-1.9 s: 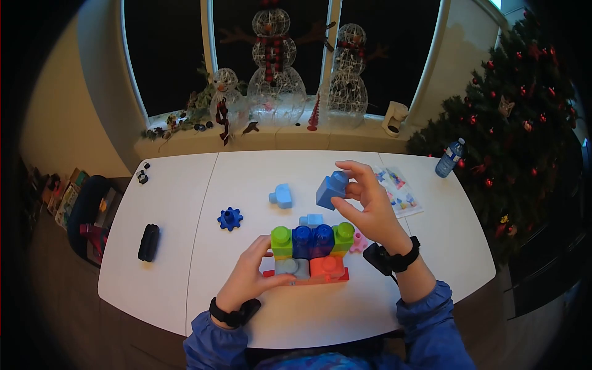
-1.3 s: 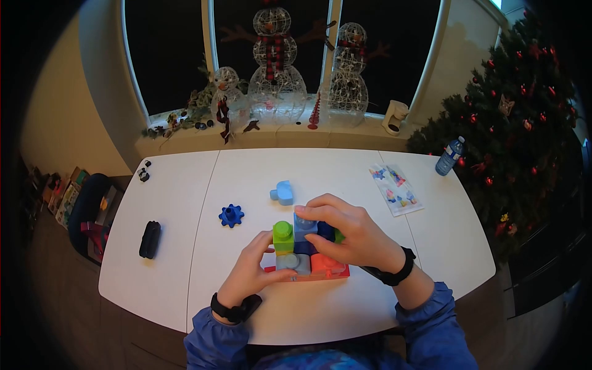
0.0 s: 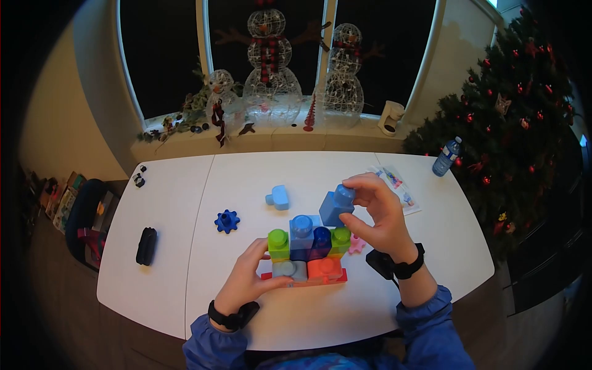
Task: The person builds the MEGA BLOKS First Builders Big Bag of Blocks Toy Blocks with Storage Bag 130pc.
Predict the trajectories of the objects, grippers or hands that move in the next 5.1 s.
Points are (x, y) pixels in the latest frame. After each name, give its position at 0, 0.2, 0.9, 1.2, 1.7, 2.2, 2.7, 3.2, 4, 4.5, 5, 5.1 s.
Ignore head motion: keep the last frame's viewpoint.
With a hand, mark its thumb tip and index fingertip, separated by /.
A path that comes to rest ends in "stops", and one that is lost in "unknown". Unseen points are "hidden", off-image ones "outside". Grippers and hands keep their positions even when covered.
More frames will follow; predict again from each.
multicolored block structure on red base: (307, 262) (307, 263) (306, 261) (306, 259) (306, 258) (306, 257) (307, 257) (307, 254) (298, 238) (301, 235) stops
blue single-stud block: (302, 232) (302, 232) (302, 232) (302, 232) (302, 232) (302, 232) (302, 232) (302, 232) (293, 211) (300, 204) stops
blue single-stud block: (337, 206) (324, 230) (321, 229) (321, 229) (321, 229) (321, 229) (321, 229) (321, 229) (314, 210) (320, 204) stops
wide rounded light blue block: (278, 197) (278, 197) (278, 197) (277, 197) (295, 170) (322, 186) (312, 216) (313, 213) (302, 189) (310, 184) stops
small light blue block: (315, 220) hidden hidden hidden hidden hidden hidden hidden hidden (340, 151) (313, 160) (314, 160)
right hand: (340, 216)/(342, 183) (330, 239)/(324, 212) (296, 191)/(290, 170) (281, 212)/(267, 189) (296, 187)/(290, 156) (325, 199)/(304, 168) (311, 228)/(292, 202) (340, 201)/(326, 175) (312, 231)/(303, 221) (335, 162)/(341, 131) (310, 179)/(312, 142) (311, 180)/(311, 141)

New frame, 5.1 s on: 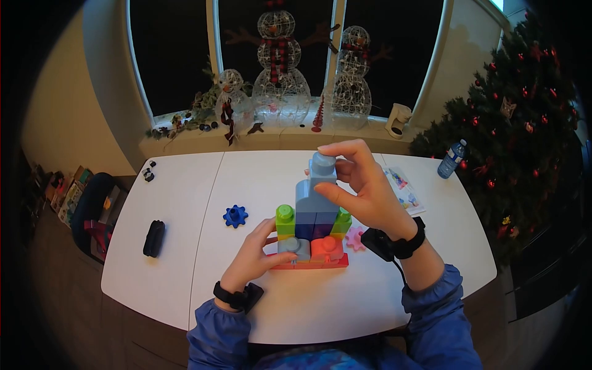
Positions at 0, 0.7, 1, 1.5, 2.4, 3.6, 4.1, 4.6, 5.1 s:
multicolored block structure on red base: (310, 243) (311, 242) (313, 242) (312, 241) (313, 240) (315, 235) stops
dark blue gear: (235, 216) (238, 215) (240, 211) (272, 263) (292, 261) (295, 260) (296, 256) (299, 252) (301, 251)
left hand: (295, 256)/(289, 218) (237, 217)/(229, 206) (239, 216)/(233, 206) (276, 282)/(271, 257) (295, 275)/(272, 213) (295, 273)/(286, 255) (294, 271)/(284, 238) (298, 267)/(288, 208) (305, 232)/(307, 208)
right hand: (319, 191)/(321, 151) (342, 219)/(344, 209) (343, 219)/(345, 209) (343, 219)/(345, 210) (343, 219)/(346, 210) (345, 216)/(347, 207) (346, 215)/(348, 206) (346, 214)/(348, 205) (358, 232)/(363, 220)

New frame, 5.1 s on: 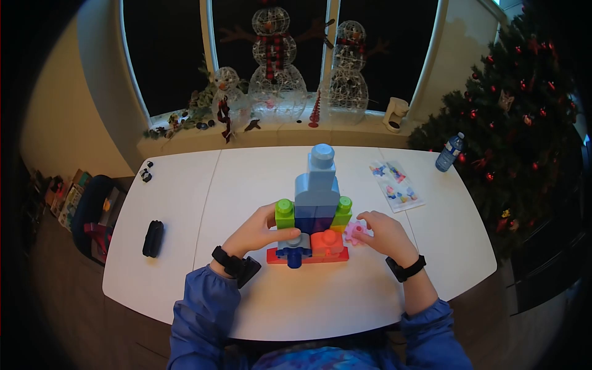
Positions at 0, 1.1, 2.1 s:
pink gear: (356, 232) (326, 257) (331, 257)
left hand: (298, 235)/(301, 210) (306, 228)/(308, 218) (160, 280)/(154, 254)
right hand: (355, 232)/(360, 219) (329, 267)/(334, 264) (475, 258)/(481, 249)

